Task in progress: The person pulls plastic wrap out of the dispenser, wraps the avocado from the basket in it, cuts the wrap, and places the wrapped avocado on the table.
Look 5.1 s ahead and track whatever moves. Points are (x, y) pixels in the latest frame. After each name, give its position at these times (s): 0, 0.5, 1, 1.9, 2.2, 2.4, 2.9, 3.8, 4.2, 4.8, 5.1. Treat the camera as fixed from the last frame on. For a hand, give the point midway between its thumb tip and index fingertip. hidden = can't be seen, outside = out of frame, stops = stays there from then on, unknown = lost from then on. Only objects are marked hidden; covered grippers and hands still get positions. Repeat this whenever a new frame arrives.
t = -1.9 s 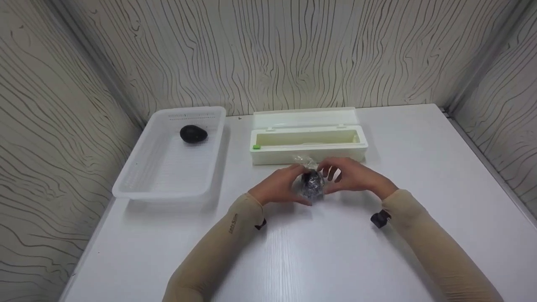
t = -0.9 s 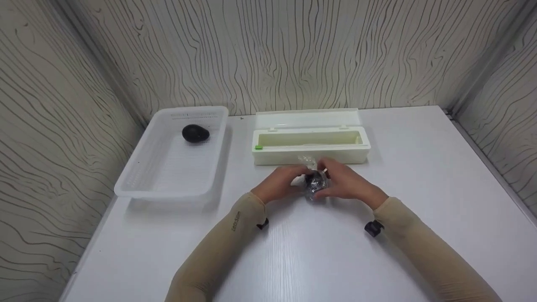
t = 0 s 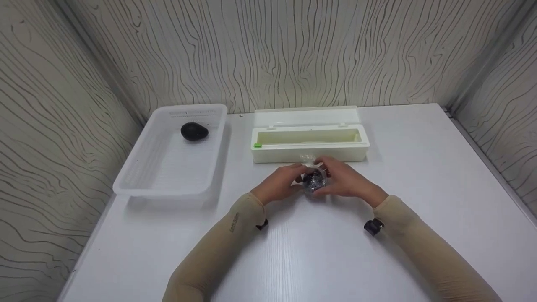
right hand: (319, 186) (320, 185) (337, 172) (333, 203) (328, 207) (326, 205) (323, 203) (321, 202) (316, 199) (317, 191) (319, 188)

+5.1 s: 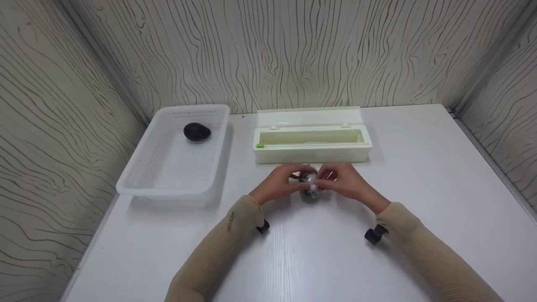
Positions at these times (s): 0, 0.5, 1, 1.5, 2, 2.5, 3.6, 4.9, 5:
left hand: (320, 185) (316, 188) (314, 189) (316, 180) (316, 185) (316, 185) (314, 188) (287, 145) (287, 145)
right hand: (321, 189) (318, 184) (316, 185) (317, 182) (316, 183) (315, 184) (321, 183) (307, 193) (308, 193)

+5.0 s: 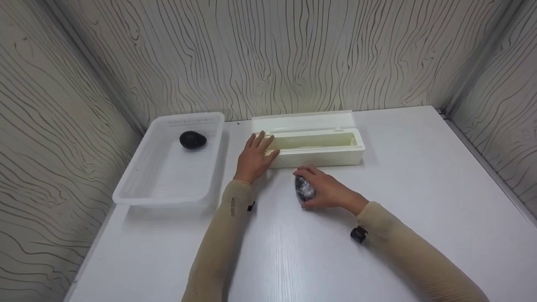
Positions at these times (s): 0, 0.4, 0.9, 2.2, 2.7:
avocado in plastic wrap: (305, 188) (304, 188) (305, 188) (381, 118) (396, 128)
right hand: (304, 197) (304, 197) (304, 197) (379, 123) (395, 130)

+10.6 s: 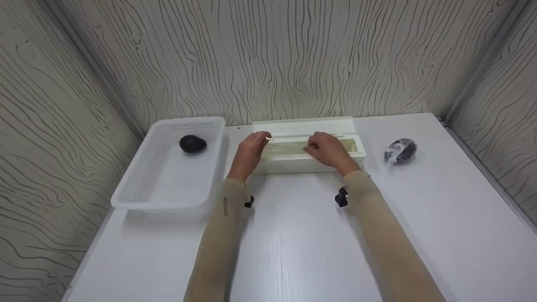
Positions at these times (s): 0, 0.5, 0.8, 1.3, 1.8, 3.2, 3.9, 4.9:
right hand: (313, 157) (321, 157) (327, 156) (334, 156) (337, 154) (342, 151) (342, 150) (343, 145)

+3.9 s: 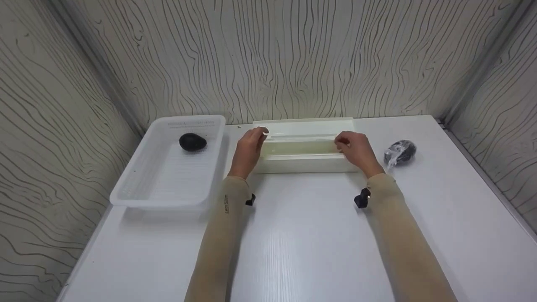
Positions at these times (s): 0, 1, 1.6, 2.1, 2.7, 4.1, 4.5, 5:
left hand: (273, 141) (272, 137) (271, 137) (271, 136) (271, 136) (270, 134) stops
right hand: (342, 150) (343, 146) (345, 144) (347, 154) (347, 148) (350, 142) (351, 139) (351, 147)

